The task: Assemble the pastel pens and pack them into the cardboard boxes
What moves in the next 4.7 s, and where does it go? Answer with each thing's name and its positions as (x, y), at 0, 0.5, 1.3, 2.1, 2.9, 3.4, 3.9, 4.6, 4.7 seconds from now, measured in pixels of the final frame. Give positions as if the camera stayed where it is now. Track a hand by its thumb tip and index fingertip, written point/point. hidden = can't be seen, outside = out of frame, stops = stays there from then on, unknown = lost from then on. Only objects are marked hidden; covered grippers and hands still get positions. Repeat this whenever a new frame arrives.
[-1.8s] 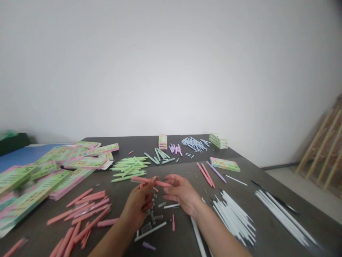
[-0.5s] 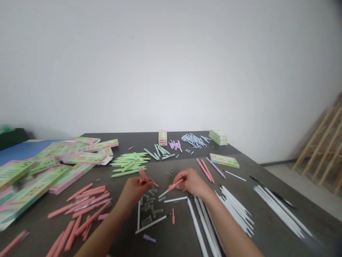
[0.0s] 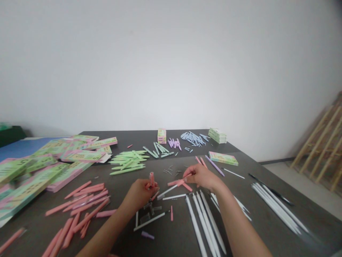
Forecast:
pink pen upper barrel with clear clip: (152, 180) (151, 176) (152, 207) (150, 213) stops
pink pen lower barrel: (185, 178) (186, 173) (165, 192) (164, 196) (163, 193) stops
white ink refill: (168, 191) (166, 197) stops
pink pen: (11, 241) (11, 241) (11, 241) hidden outside (30, 256) outside (36, 249) (32, 251)
left hand: (158, 188)/(156, 193) (153, 190)/(155, 185) (141, 207)/(145, 210) (78, 188)/(59, 212) outside (32, 256)/outside (31, 252)/outside (33, 255)/outside (39, 243)/outside
right hand: (186, 180)/(184, 180) (185, 176)/(184, 176) (171, 191)/(170, 192) (169, 190)/(168, 192) (157, 197)/(156, 201) (124, 221)/(113, 219) (101, 220)/(97, 220) (114, 213)/(106, 206) (114, 212)/(106, 202)

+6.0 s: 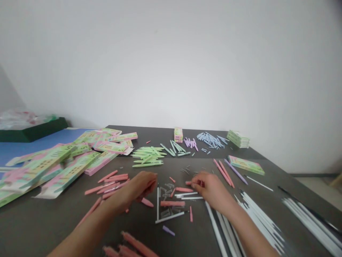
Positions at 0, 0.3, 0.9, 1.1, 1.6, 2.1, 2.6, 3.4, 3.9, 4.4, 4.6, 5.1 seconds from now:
pink pen upper barrel with clear clip: (173, 204) (171, 203) (176, 187) (177, 191) (173, 199) (174, 200) (174, 200) (174, 200) hidden hidden hidden hidden
right hand: (194, 184)/(191, 188) (180, 201)/(175, 198) (183, 191)/(182, 193) (183, 193)/(184, 196) (180, 200)/(181, 204) (198, 179)/(193, 182) (188, 185)/(183, 186) (171, 194)/(172, 193) (170, 189)/(167, 192) (171, 192)/(167, 193) stops

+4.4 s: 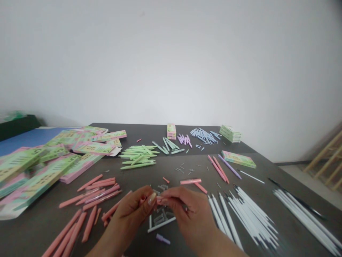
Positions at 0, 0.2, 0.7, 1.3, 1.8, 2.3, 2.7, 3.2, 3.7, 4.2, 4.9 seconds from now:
pink pen upper barrel with clear clip: hidden hidden hidden hidden hidden hidden (171, 203) (163, 178) (152, 183) (155, 189) (138, 186)
pink pen lower barrel: hidden hidden hidden (157, 224) (160, 220) (148, 217) hidden hidden hidden hidden hidden
small pink pen plunger: (159, 199) (158, 201) (160, 201) hidden hidden hidden (181, 175) (179, 176) (161, 195) (160, 195) hidden
left hand: (157, 195)/(148, 211) (155, 196)/(146, 215) (156, 200)/(152, 216) (166, 202)/(166, 220) (162, 199)/(161, 216) (162, 199)/(165, 220) (160, 203)/(170, 199) (165, 189)/(165, 191) (154, 185)/(150, 177) (158, 188)/(153, 192) (140, 181)/(146, 180)
right hand: (165, 200)/(160, 201) (165, 200)/(160, 203) (162, 199)/(161, 203) (160, 195)/(160, 192) (162, 201)/(152, 203) (165, 198)/(152, 201) (184, 175)/(180, 176) (184, 176)/(179, 176) (166, 199)/(158, 196) (160, 200)/(159, 199) (187, 222)/(177, 218)

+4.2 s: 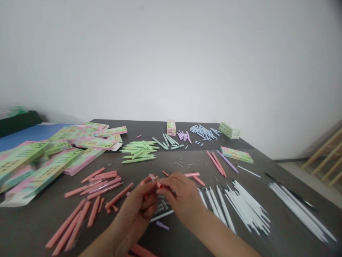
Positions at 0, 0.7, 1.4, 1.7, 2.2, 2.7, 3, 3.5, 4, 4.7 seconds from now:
pink pen upper barrel with clear clip: (154, 181) (138, 178) (143, 175) (143, 175) (142, 175) (147, 180) (139, 174) (132, 171) (134, 172) (136, 174)
white ink refill: (162, 216) (164, 215) (160, 182) (164, 178) (162, 178) (160, 184) (149, 176) (142, 169) (145, 172) (149, 175)
left hand: (157, 180)/(153, 183) (140, 173)/(146, 172) (143, 175)/(146, 172) (142, 175)/(147, 173) (146, 175)/(149, 175) (153, 181)/(152, 184) (142, 174)/(143, 175) (136, 171)/(138, 170) (138, 172)/(138, 173) unknown
right hand: (159, 189)/(158, 188) (184, 211)/(175, 207) (179, 183)/(176, 186) (179, 181)/(174, 184) (177, 182)/(170, 184) (166, 189)/(162, 185) (186, 181)/(181, 177) (187, 171)/(183, 173) (165, 181)/(163, 179) (169, 175)/(166, 177)

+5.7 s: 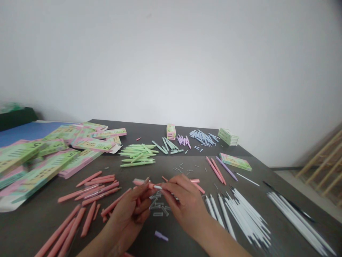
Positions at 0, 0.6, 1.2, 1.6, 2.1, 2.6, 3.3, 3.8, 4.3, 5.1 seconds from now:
pink pen upper barrel with clear clip: (143, 184) (138, 180) (139, 181) (134, 178) (137, 180) (137, 180) (130, 181) (133, 181) (131, 183) (135, 174)
pink pen lower barrel: hidden (140, 199) (140, 201) (172, 180) (168, 182) (159, 184) (161, 181) (160, 183) (162, 185) (155, 198)
white ink refill: (157, 187) (151, 181) (150, 181) (147, 179) (151, 181) hidden hidden hidden hidden hidden
left hand: (149, 183)/(150, 189) (145, 180)/(148, 179) (144, 179)/(150, 176) (139, 177)/(143, 176) (142, 180)/(144, 179) (146, 181)/(147, 181) (150, 181)/(147, 179) (153, 181)/(151, 180) (152, 185)/(152, 184) (146, 178)/(150, 179)
right hand: (165, 192)/(159, 190) (163, 197)/(166, 191) (148, 211)/(138, 202) (187, 186)/(179, 181) (178, 189)/(170, 184) (173, 187)/(164, 185) (168, 180)/(168, 183) (168, 178)/(167, 188) (166, 182)/(165, 188) (157, 198)/(159, 215)

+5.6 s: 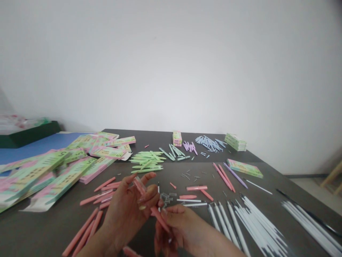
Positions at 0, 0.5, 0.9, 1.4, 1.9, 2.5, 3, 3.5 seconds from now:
pink pen upper barrel with clear clip: (142, 188) (143, 189) (146, 190) (146, 187) (141, 186) (138, 190) (141, 189) (132, 239)
pink pen lower barrel: (160, 218) (157, 224) (159, 225) (161, 220) (155, 217) (153, 219) (154, 216) (149, 254)
left hand: (143, 175)/(156, 176) (144, 174)/(159, 179) (147, 176)/(160, 179) (140, 170)/(149, 189) (142, 172)/(143, 189) (142, 175)/(135, 195) (147, 177)/(144, 194) (114, 167)/(118, 164)
right hand: (159, 209)/(159, 237) (158, 218)/(154, 243) (157, 220)/(153, 241) (161, 216)/(157, 230) (158, 230)/(155, 228) (153, 228)/(150, 239) (154, 221)/(152, 231) outside

